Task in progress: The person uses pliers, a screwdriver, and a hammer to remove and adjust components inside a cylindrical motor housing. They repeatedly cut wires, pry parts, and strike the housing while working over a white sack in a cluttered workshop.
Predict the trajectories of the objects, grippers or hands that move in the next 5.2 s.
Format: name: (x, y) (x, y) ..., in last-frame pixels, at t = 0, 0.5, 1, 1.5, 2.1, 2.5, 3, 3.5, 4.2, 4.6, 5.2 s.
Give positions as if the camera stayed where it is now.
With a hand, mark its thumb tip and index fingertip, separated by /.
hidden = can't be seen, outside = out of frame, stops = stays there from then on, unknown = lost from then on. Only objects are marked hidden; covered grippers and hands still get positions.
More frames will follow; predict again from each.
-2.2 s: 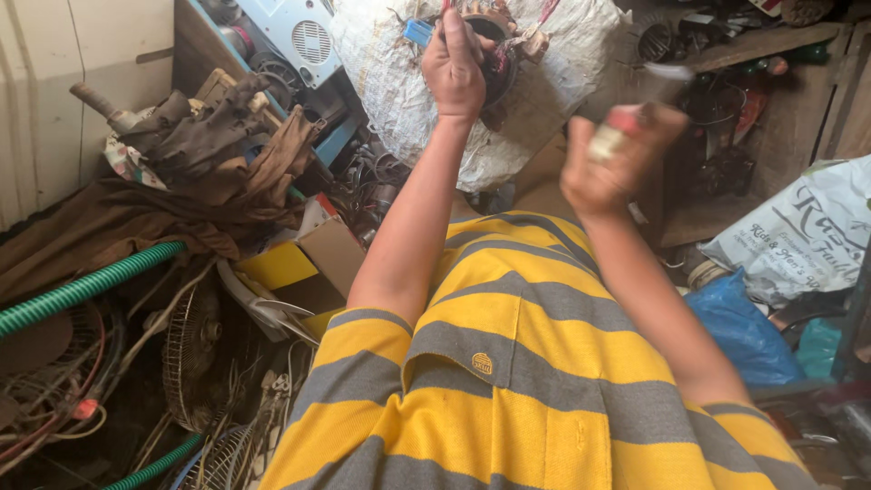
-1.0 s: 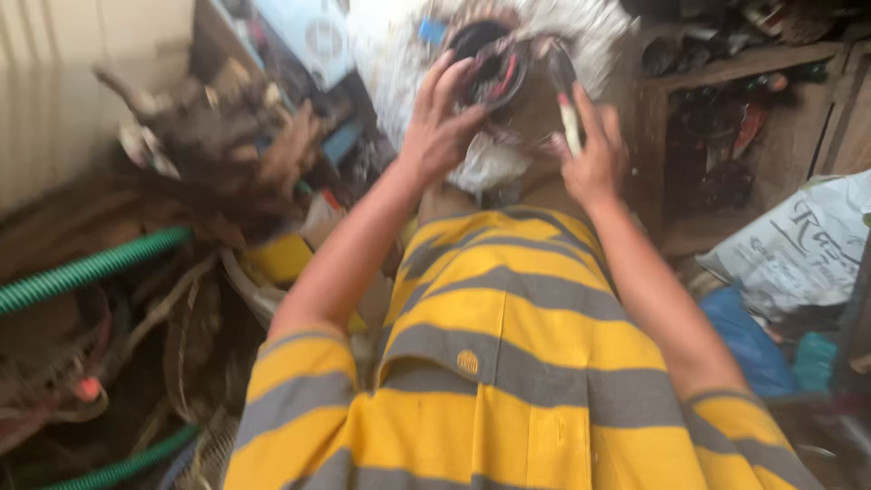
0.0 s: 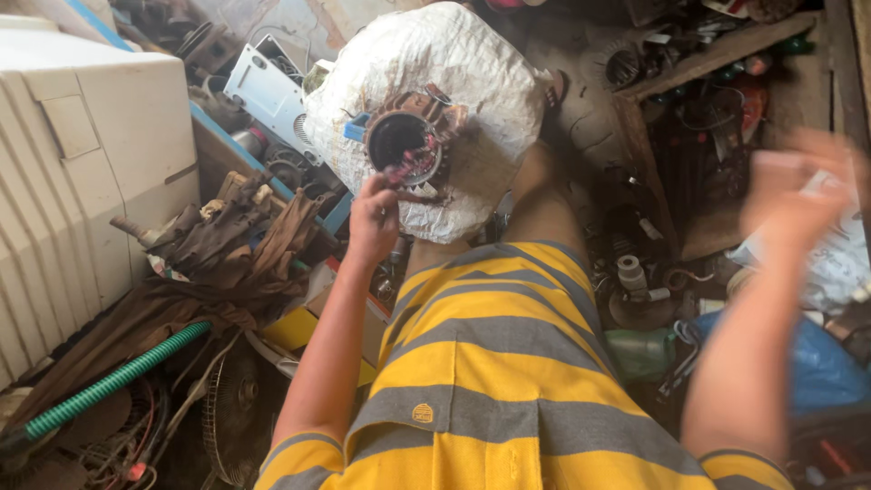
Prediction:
bundle of copper winding wire: (406, 185) (417, 187) (442, 173) (450, 221) (465, 308) (459, 288) (372, 202) (437, 233) (582, 310) (602, 254) hidden
left hand: (396, 201)/(412, 197) (404, 202)/(384, 178) (491, 207)/(454, 175) (473, 245)/(479, 215) (427, 272)/(443, 296) (443, 296)/(460, 270) (402, 216)/(419, 199) (443, 234)/(452, 214) (590, 295)/(610, 261) (592, 260)/(574, 248) (604, 302)/(585, 285)
right hand: (703, 153)/(737, 125) (419, 209)/(434, 188) (425, 161)/(438, 146) (432, 250)/(438, 258) (608, 300)/(534, 320) (448, 210)/(441, 247) (468, 245)/(481, 208) (545, 245)/(541, 232) (652, 240)/(643, 235) (646, 274)/(658, 260) (606, 327)/(613, 290)

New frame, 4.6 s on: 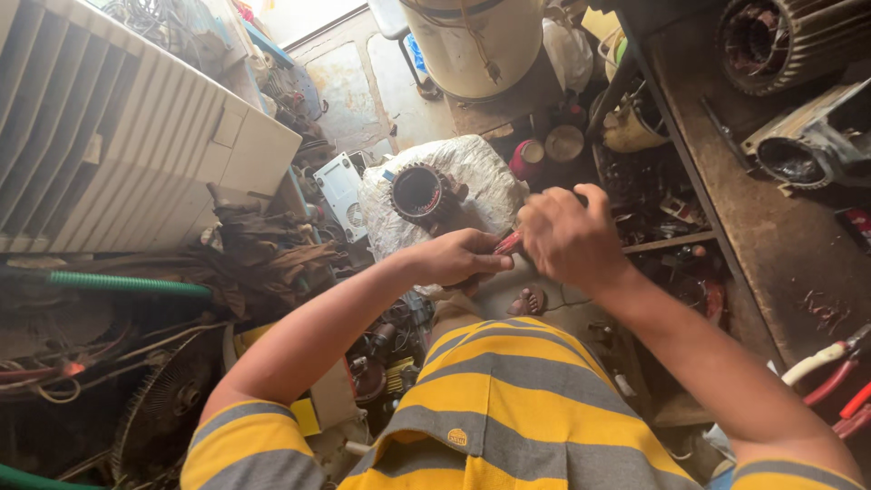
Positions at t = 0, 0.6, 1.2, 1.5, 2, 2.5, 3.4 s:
pliers with cream and red handles: (830, 365) (830, 365) (830, 365) (830, 365) (830, 365) (615, 229) (399, 93)
left hand: (511, 266)/(506, 273) (505, 271)/(496, 263) (393, 222)/(476, 189) (478, 240)/(524, 228) (371, 232)/(377, 228) (402, 233)/(399, 234) (469, 187)/(432, 173)
right hand: (523, 229)/(525, 210) (502, 287)/(515, 272) (496, 309)/(478, 307) (564, 283)/(544, 289) outside unknown

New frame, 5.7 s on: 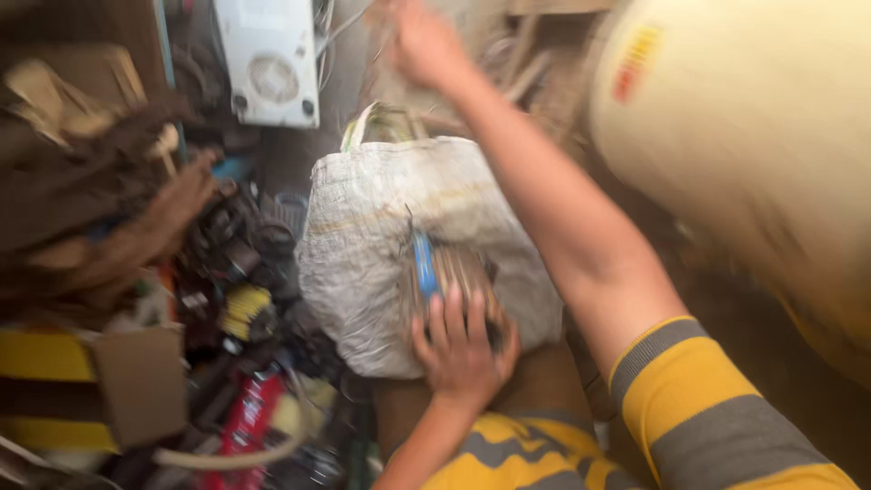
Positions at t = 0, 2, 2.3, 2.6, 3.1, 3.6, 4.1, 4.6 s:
finned cylindrical motor housing: (452, 279) (439, 316) (439, 316) (439, 316) (417, 309) (360, 356) (338, 310) (339, 307)
left hand: (505, 323)/(473, 296) (421, 333)/(423, 290) (372, 268)/(365, 234) (373, 190)/(373, 240) (371, 248)/(366, 256) (287, 295)/(279, 313) (298, 231)/(269, 245) (303, 244)/(276, 250)

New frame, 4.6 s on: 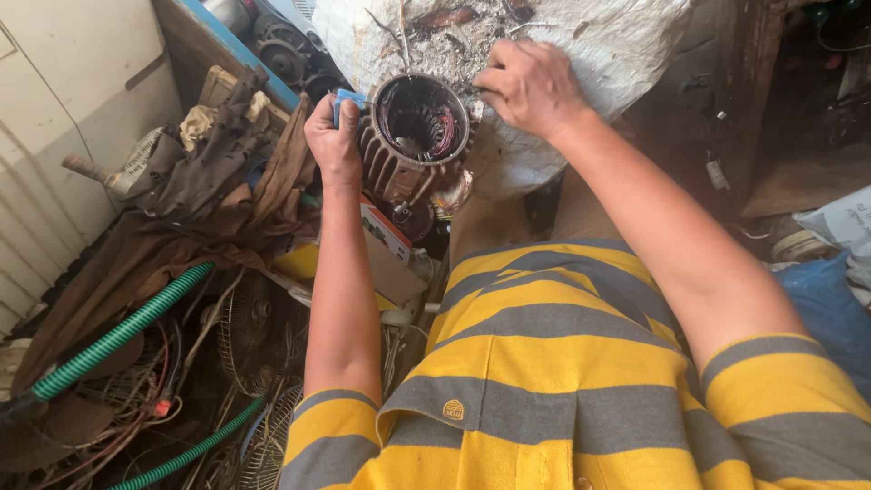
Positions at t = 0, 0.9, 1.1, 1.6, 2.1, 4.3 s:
finned cylindrical motor housing: (415, 136) (419, 131) (420, 131) (420, 130) (420, 127) (400, 124)
left hand: (350, 99)/(351, 119) (364, 91)/(354, 120) (364, 91)/(356, 119) (370, 84)/(359, 113) (364, 79)/(362, 89) (347, 59)/(351, 67)
right hand: (485, 88)/(486, 88) (555, 80)/(568, 75) (536, 66)/(544, 64) (537, 53)/(546, 44) (590, 69)/(586, 54) outside

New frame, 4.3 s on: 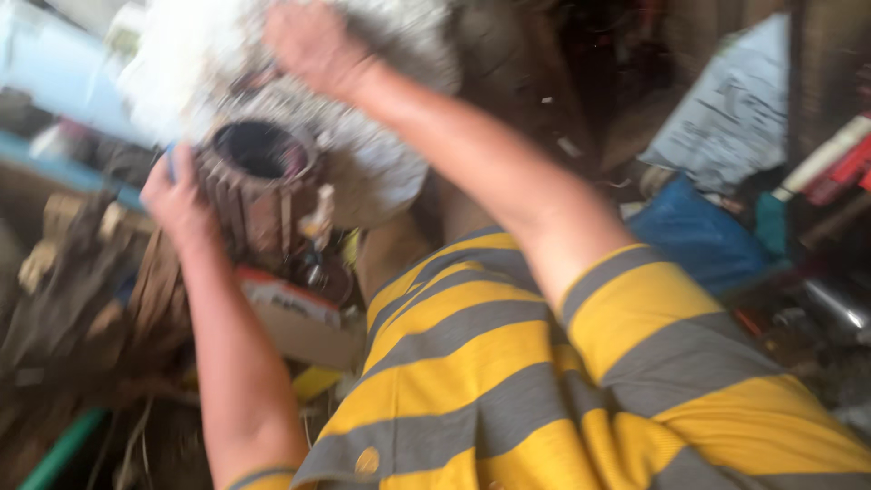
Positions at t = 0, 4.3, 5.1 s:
finned cylindrical motor housing: (259, 184) (287, 174) (289, 177)
left hand: (182, 142)/(193, 149) (216, 152)/(218, 177) (217, 152)/(218, 169)
right hand: (250, 22)/(261, 18) (341, 94)/(344, 95) unknown

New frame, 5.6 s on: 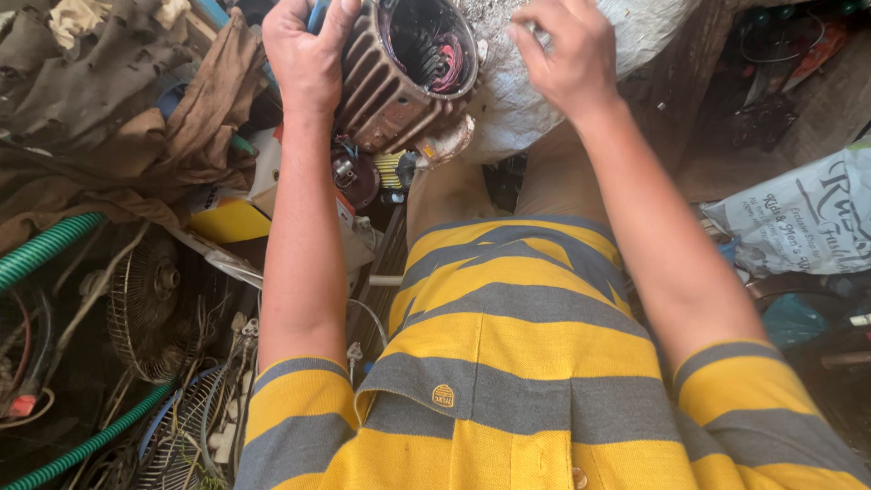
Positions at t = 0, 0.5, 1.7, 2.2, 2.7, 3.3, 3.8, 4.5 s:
finned cylindrical motor housing: (408, 71) (408, 65) (409, 76) (410, 73) (373, 66) (364, 66) (364, 61) (417, 83)
left hand: outside/(346, 3) outside/(336, 21) (349, 12)/(341, 21) (349, 8)/(341, 16) outside outside/(294, 22) outside/(297, 22) (371, 29)/(345, 55)
right hand: (522, 29)/(525, 25) (510, 15)/(514, 10) unknown

